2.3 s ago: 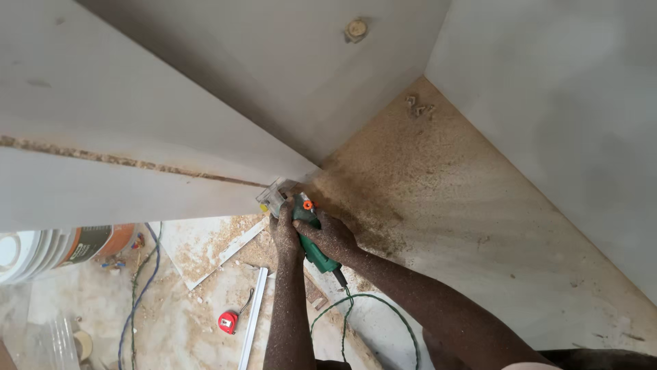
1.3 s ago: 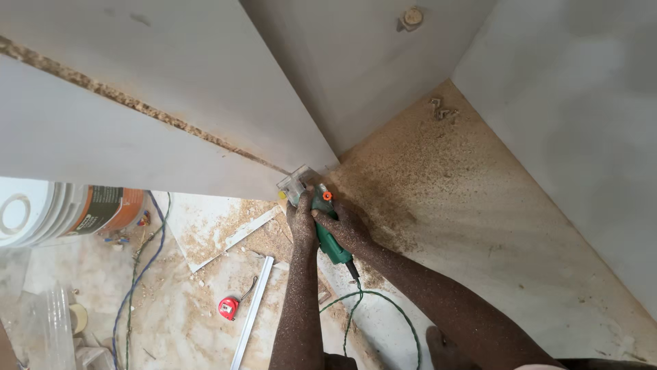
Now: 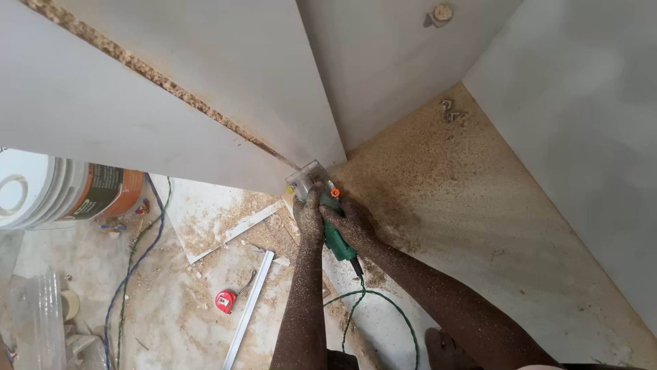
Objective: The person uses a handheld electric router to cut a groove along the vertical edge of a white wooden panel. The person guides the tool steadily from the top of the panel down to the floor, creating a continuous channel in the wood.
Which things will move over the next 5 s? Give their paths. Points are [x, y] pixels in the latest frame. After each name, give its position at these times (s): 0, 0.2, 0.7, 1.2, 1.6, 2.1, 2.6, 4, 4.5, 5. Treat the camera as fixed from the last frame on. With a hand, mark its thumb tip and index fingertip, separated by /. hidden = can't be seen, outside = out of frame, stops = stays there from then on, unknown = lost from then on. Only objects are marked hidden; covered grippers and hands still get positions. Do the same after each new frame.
green electric trim router: [328, 214] [329, 213] [330, 212] [331, 211] [331, 210] [331, 209] [332, 210] [337, 210] [350, 235] [405, 222]
left hand: [315, 186]/[315, 183] [316, 186]/[315, 186] [319, 185]/[315, 182] [319, 185]/[315, 181] [319, 183]/[317, 181] [319, 183]/[316, 183] [322, 181]/[319, 186] [326, 183]/[321, 191] [340, 207]/[326, 205] [329, 202]/[321, 200]
right hand: [321, 210]/[330, 203] [322, 212]/[331, 204] [324, 210]/[336, 205] [324, 208]/[333, 199] [326, 208]/[332, 196] [327, 206]/[336, 196] [327, 204]/[332, 198] [329, 201]/[335, 194] [342, 228]/[344, 215] [395, 221]/[400, 212]

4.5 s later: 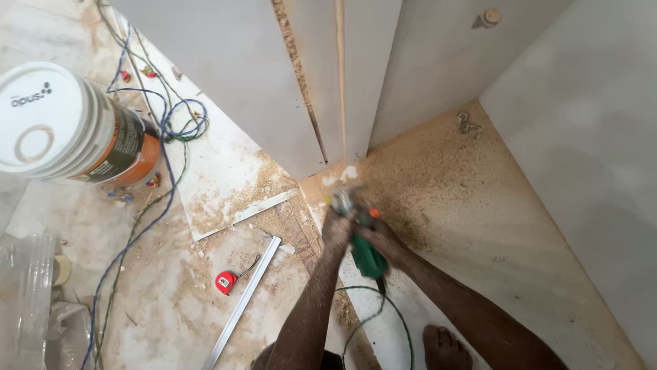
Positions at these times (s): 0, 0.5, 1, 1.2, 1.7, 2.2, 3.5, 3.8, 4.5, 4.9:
green electric trim router: [361, 235] [418, 229] [422, 227] [421, 228] [416, 228] [412, 227] [349, 212] [348, 204] [347, 196] [348, 196]
left hand: [356, 207]/[339, 204] [344, 201]/[335, 198] [356, 187]/[340, 161] [348, 185]/[332, 186] [351, 199]/[344, 167] [350, 184]/[338, 159] [346, 198]/[342, 196] [342, 191]/[339, 188] [341, 181]/[342, 179] [341, 177]/[340, 178]
right hand: [357, 226]/[357, 216] [409, 226]/[413, 219] [416, 224]/[419, 216] [416, 225]/[419, 216] [410, 226]/[413, 219] [407, 225]/[411, 216] [342, 210]/[350, 205] [342, 204]/[348, 197] [341, 193]/[345, 189] [343, 192]/[348, 187]

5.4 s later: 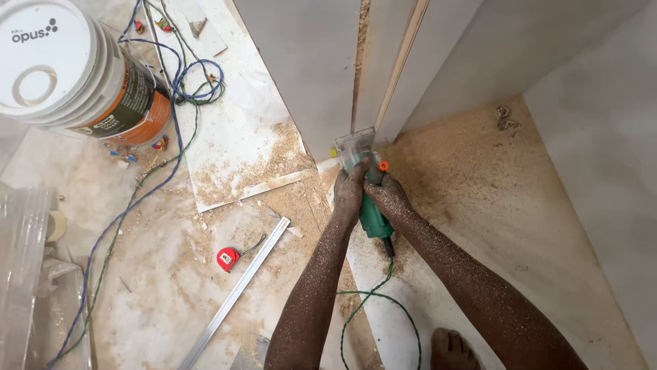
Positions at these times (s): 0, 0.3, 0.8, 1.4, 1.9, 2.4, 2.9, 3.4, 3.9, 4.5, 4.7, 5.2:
green electric trim router: [368, 187] [367, 188] [367, 187] [368, 189] [369, 189] [369, 191] [370, 192] [367, 268] [235, 332] [188, 366] [201, 352] [217, 340]
left hand: [363, 162]/[362, 168] [364, 161]/[360, 173] [364, 164]/[358, 176] [364, 166]/[358, 178] [365, 165]/[359, 180] [364, 168]/[360, 180] [368, 171]/[363, 183] [364, 244]/[354, 245] outside/[208, 336] outside outside outside
right hand: [362, 181]/[366, 179] [363, 184]/[378, 174] [361, 183]/[373, 173] [362, 185]/[373, 179] [362, 186]/[375, 178] [363, 188]/[373, 184] [365, 187]/[370, 183] [354, 267]/[356, 260] [206, 344]/[246, 294] [164, 359]/[195, 334] [179, 338]/[206, 318] [198, 319]/[223, 304]

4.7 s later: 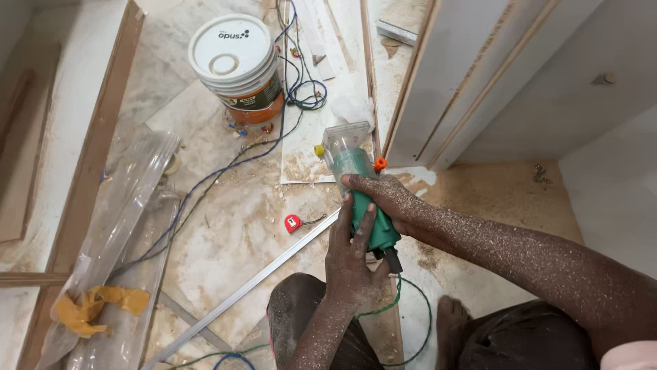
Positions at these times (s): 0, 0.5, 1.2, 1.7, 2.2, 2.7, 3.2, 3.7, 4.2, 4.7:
green electric trim router: [361, 190] [372, 187] [368, 189] [365, 188] [366, 184] [332, 175] [285, 164] [222, 286] [238, 310] [229, 270]
left hand: [388, 257]/[373, 205] [390, 258]/[395, 207] [388, 261]/[395, 208] [395, 255]/[398, 208] [388, 249]/[372, 208] [340, 202]/[327, 177] [305, 154]/[284, 140] [234, 277]/[213, 277] [247, 301]/[227, 304] [237, 258]/[219, 266]
right hand: [348, 179]/[349, 188] [363, 172]/[358, 187] [360, 175]/[359, 189] [359, 180]/[360, 191] [361, 176]/[361, 187] [315, 185]/[326, 172] [293, 202]/[298, 147] [387, 218]/[385, 199] [436, 236]/[432, 215] [466, 241]/[463, 222]

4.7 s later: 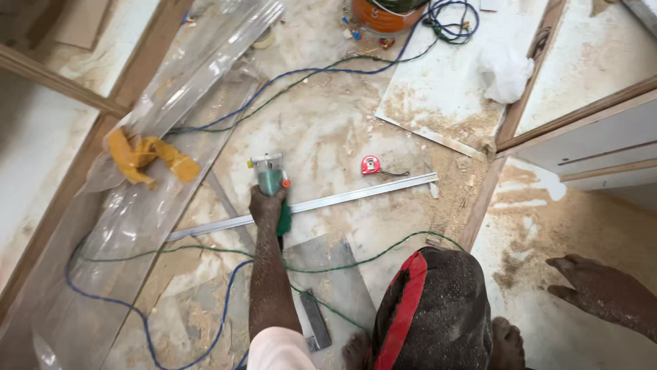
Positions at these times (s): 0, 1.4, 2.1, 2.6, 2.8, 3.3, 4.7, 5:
green electric trim router: [273, 195] [347, 164] [515, 225] [496, 234] [505, 233] [532, 228] [526, 229] [533, 231]
left hand: [286, 187]/[264, 186] [355, 167]/[347, 141] [529, 248]/[528, 184] [500, 254]/[494, 179] [518, 261]/[496, 175] [519, 239]/[504, 207] [513, 240]/[494, 223] [522, 254]/[500, 223]
right hand: [555, 289]/[558, 264] [544, 257]/[549, 242] [567, 205]/[542, 228] [563, 229]/[531, 205] [559, 243]/[531, 189] [494, 251]/[526, 188] [493, 253]/[513, 197] [495, 256]/[522, 192]

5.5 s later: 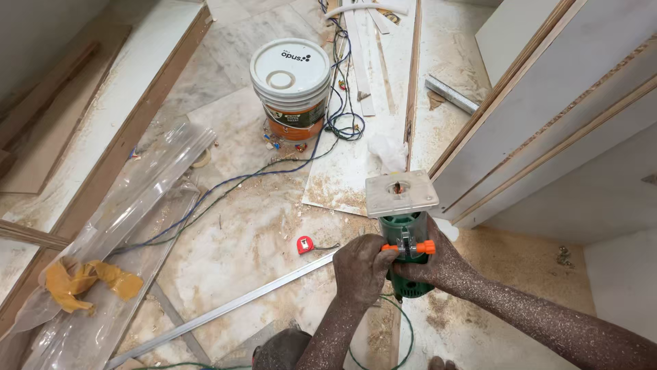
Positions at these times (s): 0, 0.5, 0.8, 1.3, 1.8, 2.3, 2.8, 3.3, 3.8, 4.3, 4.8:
green electric trim router: [407, 242] [404, 239] [404, 240] [396, 241] [395, 246] [399, 232] [479, 122] [527, 139] [569, 139] [585, 136] [584, 140]
left hand: [399, 247]/[384, 246] [390, 251]/[380, 238] [391, 252]/[382, 244] [382, 255]/[373, 215] [384, 262]/[370, 218] [388, 249]/[375, 205] [473, 140]/[464, 86] [528, 152]/[501, 94] [554, 145]/[556, 119] [575, 141]/[569, 116] [577, 148]/[563, 117]
right hand: [394, 271]/[403, 221] [393, 271]/[401, 218] [394, 271]/[399, 220] [388, 264]/[398, 209] [406, 261]/[413, 213] [411, 249]/[414, 201] [490, 138]/[503, 92] [534, 155]/[559, 109] [574, 159]/[594, 110] [581, 156]/[601, 110] [584, 160]/[607, 112]

